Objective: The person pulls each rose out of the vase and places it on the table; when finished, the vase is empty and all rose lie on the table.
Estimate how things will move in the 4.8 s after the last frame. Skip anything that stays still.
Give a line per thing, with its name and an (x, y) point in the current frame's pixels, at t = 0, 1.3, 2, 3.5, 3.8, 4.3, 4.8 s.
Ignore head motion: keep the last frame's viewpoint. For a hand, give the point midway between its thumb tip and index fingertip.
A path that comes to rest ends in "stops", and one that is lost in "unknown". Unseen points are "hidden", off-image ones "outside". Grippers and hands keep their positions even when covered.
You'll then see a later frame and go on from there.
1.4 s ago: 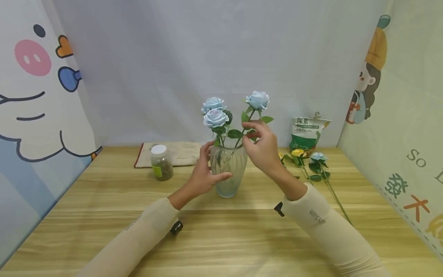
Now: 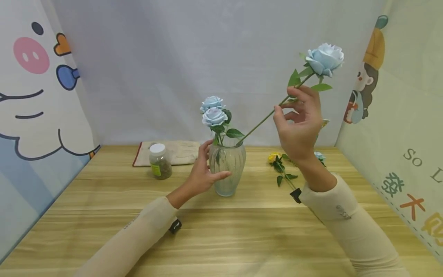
light blue rose: (325, 60) (344, 82) (297, 106) (271, 134) (264, 143) (261, 153) (263, 157)
right hand: (274, 101) (301, 124) (284, 143) (270, 160) (265, 166) (264, 172) (267, 173)

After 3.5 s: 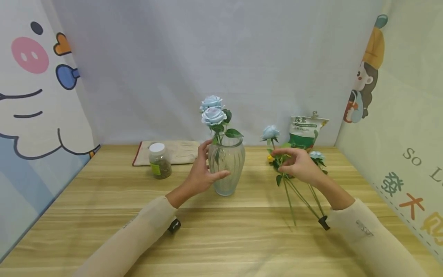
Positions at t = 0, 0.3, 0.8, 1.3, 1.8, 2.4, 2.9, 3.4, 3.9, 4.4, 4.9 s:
light blue rose: (271, 133) (263, 142) (260, 153) (262, 156) (266, 155) (264, 159) stops
right hand: (269, 160) (265, 165) (263, 171) (266, 173) (269, 171) (269, 171) (270, 165) (251, 162) (242, 157) (242, 152) (232, 147)

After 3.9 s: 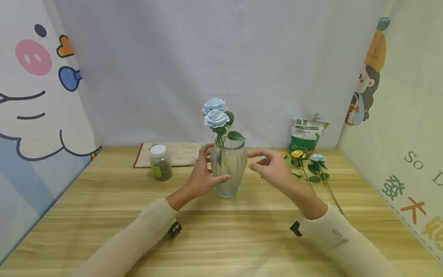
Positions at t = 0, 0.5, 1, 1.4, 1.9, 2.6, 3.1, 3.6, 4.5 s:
right hand: (244, 159) (245, 154) (234, 150) (228, 144) (221, 139) (221, 136) (220, 139) (223, 135) (223, 131)

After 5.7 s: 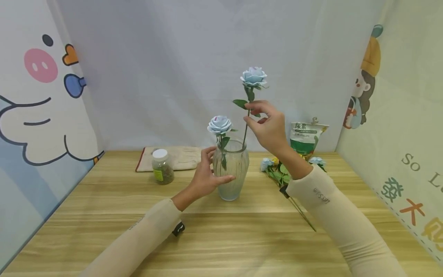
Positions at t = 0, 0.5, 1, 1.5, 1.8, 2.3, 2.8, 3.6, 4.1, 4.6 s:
light blue rose: (254, 78) (316, 51) (336, 63) (299, 106) (291, 118) (276, 137) (267, 149) (257, 164) (255, 166) (253, 169)
right hand: (241, 114) (277, 91) (297, 106) (283, 142) (279, 152) (272, 167) (267, 171) (262, 180) (261, 181) (264, 175)

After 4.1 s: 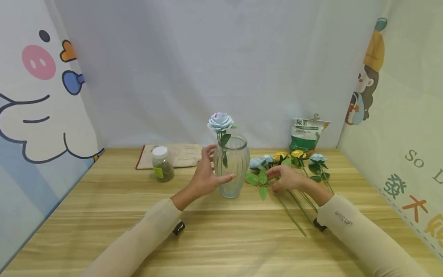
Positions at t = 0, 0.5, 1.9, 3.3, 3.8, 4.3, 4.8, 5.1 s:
light blue rose: (221, 122) (221, 122) (221, 122) (222, 119) (221, 117) (223, 117) (232, 111) (235, 109)
right hand: (262, 178) (265, 172) (234, 148) (220, 141) (220, 140) (219, 139) (225, 134) (226, 132)

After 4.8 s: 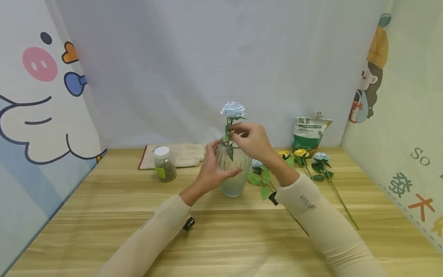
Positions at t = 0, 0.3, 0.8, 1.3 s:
light blue rose: (233, 110) (236, 108) (254, 90) (288, 68)
right hand: (226, 133) (228, 131) (239, 119) (263, 100)

